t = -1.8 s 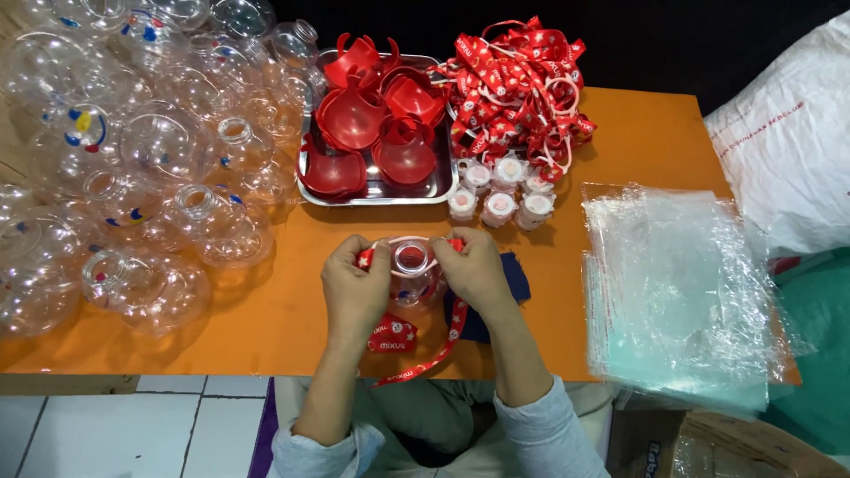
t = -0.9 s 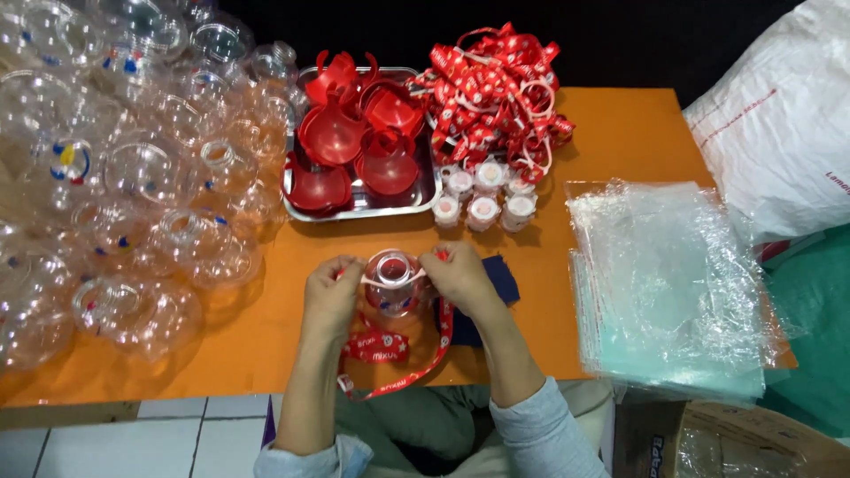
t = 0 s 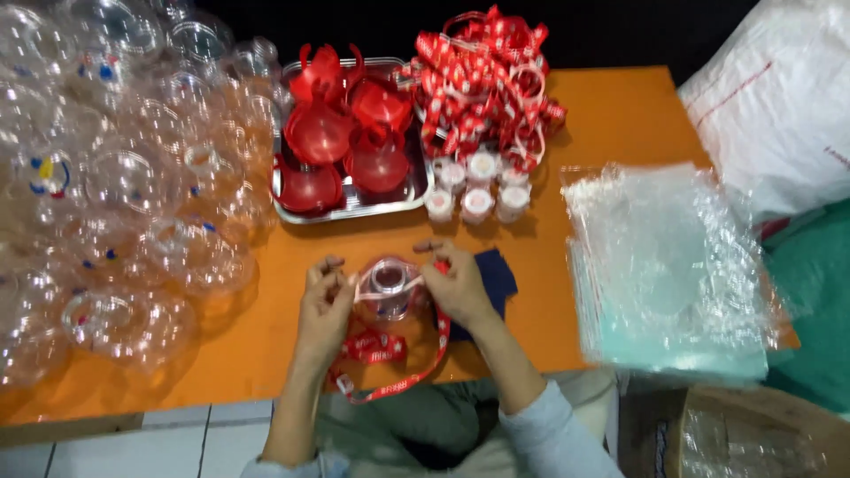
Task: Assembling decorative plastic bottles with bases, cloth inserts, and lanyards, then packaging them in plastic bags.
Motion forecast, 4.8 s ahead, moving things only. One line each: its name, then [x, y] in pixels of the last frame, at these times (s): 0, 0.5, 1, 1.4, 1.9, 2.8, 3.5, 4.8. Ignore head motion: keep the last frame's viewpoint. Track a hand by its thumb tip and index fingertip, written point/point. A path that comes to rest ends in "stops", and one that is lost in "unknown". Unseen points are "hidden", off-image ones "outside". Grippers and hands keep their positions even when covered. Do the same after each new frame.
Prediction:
clear plastic bottle with red base: [388, 289] [388, 289] [378, 283] [384, 285] [392, 287] [366, 288] stops
red printed lanyard: [401, 356] [400, 354] [395, 352] [390, 350] [382, 352] [395, 342] [396, 307] [403, 309]
left hand: [355, 278]/[351, 299] [356, 290]/[347, 309] [347, 281]/[341, 304] [346, 297]/[354, 304] [352, 283]/[356, 296] [341, 291]/[339, 307] [269, 296]/[269, 286] [382, 360]/[379, 337]
right hand: [427, 271]/[424, 281] [418, 272]/[428, 288] [415, 259]/[408, 285] [423, 275]/[420, 257] [374, 326]/[387, 254] [455, 289]/[440, 282] [521, 255]/[531, 264] [431, 336]/[428, 327]

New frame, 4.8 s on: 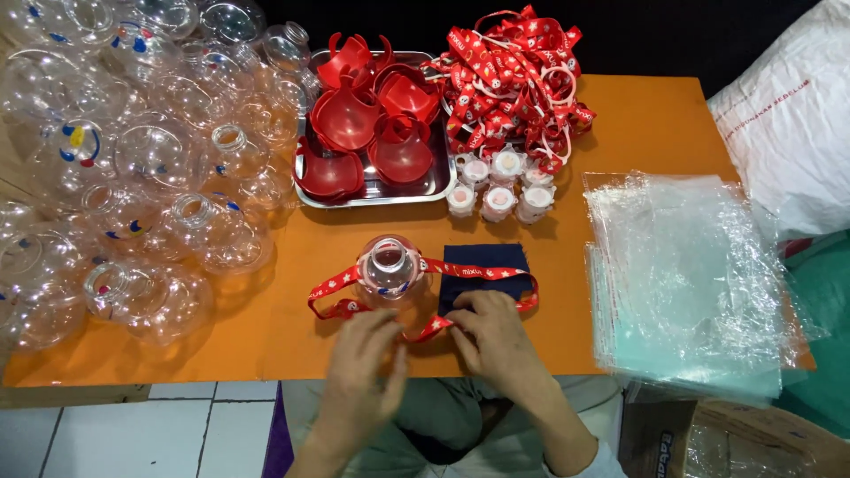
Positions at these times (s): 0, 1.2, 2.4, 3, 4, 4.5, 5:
clear plastic bottle with red base: [390, 271] [390, 271] [390, 271] [399, 285] [404, 280] [415, 279] [421, 277]
red printed lanyard: [425, 300] [399, 286] [396, 263] [401, 273] [404, 270] [415, 269] [415, 270]
left hand: [404, 349]/[402, 326] [302, 291]/[303, 283] [384, 225]/[394, 217] [388, 229]/[413, 235] [389, 230]/[405, 238] [391, 225]/[389, 229] [347, 278]/[351, 279]
right hand: [450, 329]/[447, 320] [491, 257]/[490, 250] [397, 233]/[399, 229] [398, 250]/[391, 243] [376, 317]/[418, 246] [387, 324]/[452, 244] [473, 316]/[468, 287]

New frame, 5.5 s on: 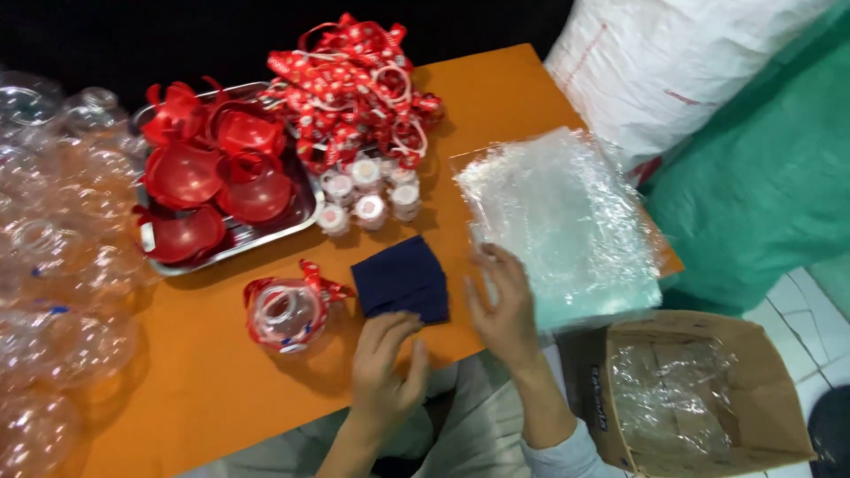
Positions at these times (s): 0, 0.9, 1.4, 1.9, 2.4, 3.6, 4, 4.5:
clear plastic bottle with red base: [288, 316] [288, 316] [288, 316] [288, 316] [294, 313] [357, 350] [346, 375] [357, 378]
red printed lanyard: [295, 304] [295, 304] [295, 304] [296, 303] [298, 302] [341, 370] [334, 406] [339, 410]
clear plastic bag: [558, 223] [568, 217] [559, 230] [380, 235] [154, 266] [215, 302] stops
left hand: [419, 338]/[422, 326] [538, 250]/[526, 220] [415, 219]/[465, 211] [319, 292]/[336, 283] [143, 373]/[135, 384] [287, 387]/[310, 329] [283, 373]/[324, 339] [294, 347]/[331, 324]
right hand: [469, 277]/[470, 256] [603, 241]/[605, 232] [605, 278]/[608, 274] [514, 262]/[529, 237] [268, 362]/[308, 260] [336, 386]/[335, 316] [325, 426]/[309, 347] [340, 430]/[325, 336]

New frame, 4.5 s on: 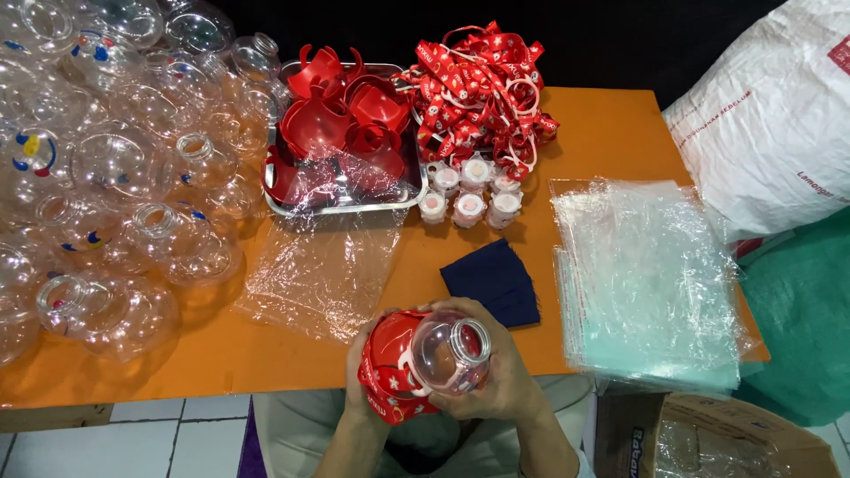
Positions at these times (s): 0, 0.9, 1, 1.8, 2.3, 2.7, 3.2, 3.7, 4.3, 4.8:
clear plastic bottle with red base: [428, 358] [449, 344] [451, 330] [446, 358] [430, 351] [440, 329] [443, 298] [420, 303] [436, 303] [432, 305]
red printed lanyard: [392, 382] [413, 364] [415, 347] [406, 369] [398, 359] [408, 339] [410, 310] [396, 310] [470, 293] [471, 296]
left hand: [375, 311]/[412, 301] [400, 316]/[429, 312] [398, 322]/[427, 316] [393, 312]/[430, 316] [401, 307]/[437, 310] [402, 293]/[439, 297] [363, 267]/[400, 264] [363, 291]/[379, 251] [461, 334]/[422, 265] [457, 334]/[420, 271]
right hand: [430, 397]/[434, 308] [448, 374]/[460, 300] [443, 351]/[460, 290] [435, 395]/[460, 317] [451, 402]/[467, 279] [428, 361]/[444, 286] [431, 319]/[453, 260] [413, 345]/[449, 248] [464, 186]/[485, 153] [470, 160]/[489, 130]

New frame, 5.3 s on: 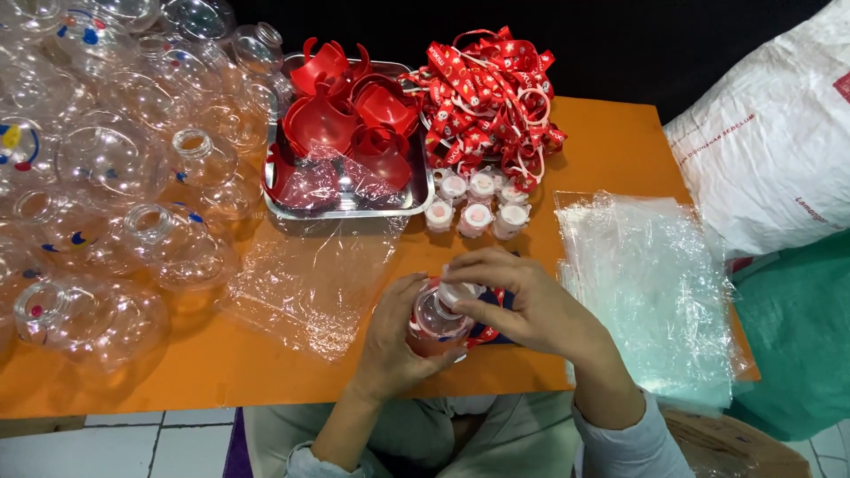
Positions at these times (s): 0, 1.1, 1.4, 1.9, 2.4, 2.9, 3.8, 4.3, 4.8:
clear plastic bottle with red base: [438, 321] [438, 322] [441, 317] [442, 318] [445, 317] [442, 317] [453, 328] [449, 322] [464, 351]
red printed lanyard: [481, 321] [485, 327] [484, 327] [484, 327] [483, 326] [482, 325] [479, 329] [468, 330] [499, 336]
white crown-shaped cap: [458, 292] [451, 305] [450, 302] [451, 303] [453, 303] [452, 301] [461, 303] [451, 295] [473, 307]
left hand: [465, 350]/[431, 283] [468, 348]/[432, 285] [467, 349]/[431, 285] [467, 347]/[432, 285] [467, 348]/[432, 286] [466, 347]/[433, 285] [470, 365]/[443, 287] [456, 354]/[436, 287] [470, 399]/[456, 311]
right hand: [455, 305]/[438, 280] [451, 329]/[437, 277] [428, 337]/[456, 246] [436, 349]/[438, 255] [432, 328]/[451, 250] [429, 339]/[463, 237] [482, 335]/[492, 285] [488, 318]/[484, 312] [511, 315]/[485, 296]

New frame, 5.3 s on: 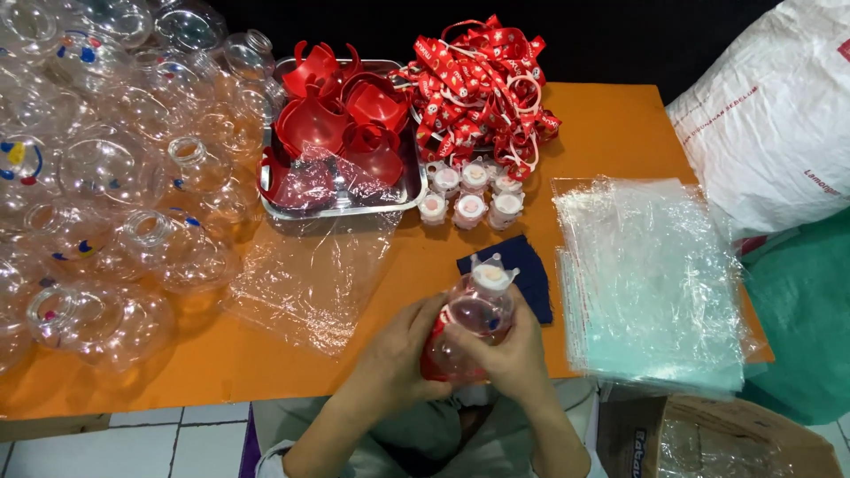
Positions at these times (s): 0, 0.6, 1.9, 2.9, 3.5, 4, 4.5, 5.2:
clear plastic bottle with red base: [469, 332] [493, 300] [490, 353] [472, 312] [482, 314] [473, 356] [475, 361] [446, 381]
red printed lanyard: [436, 348] [461, 292] [471, 356] [454, 319] [482, 307] [457, 362] [459, 365] [421, 369]
clear plastic bag: [315, 254] [315, 254] [315, 254] [361, 263] [387, 295] stops
white crown-shaped cap: [491, 275] [541, 256] [538, 281] [528, 265] [533, 271] [515, 293] [517, 297] [470, 366]
left hand: [450, 387]/[444, 295] [453, 346]/[451, 306] [451, 327]/[460, 321] [347, 358]/[330, 328] [401, 383]/[377, 341] [402, 365]/[393, 361] [394, 357]/[391, 362] [408, 360]/[419, 333]
right hand: [447, 328]/[471, 282] [483, 296]/[513, 257] [512, 376]/[475, 305] [498, 307]/[485, 277] [532, 296]/[485, 279] [506, 342]/[473, 318] [505, 348]/[478, 318] [427, 414]/[444, 341]

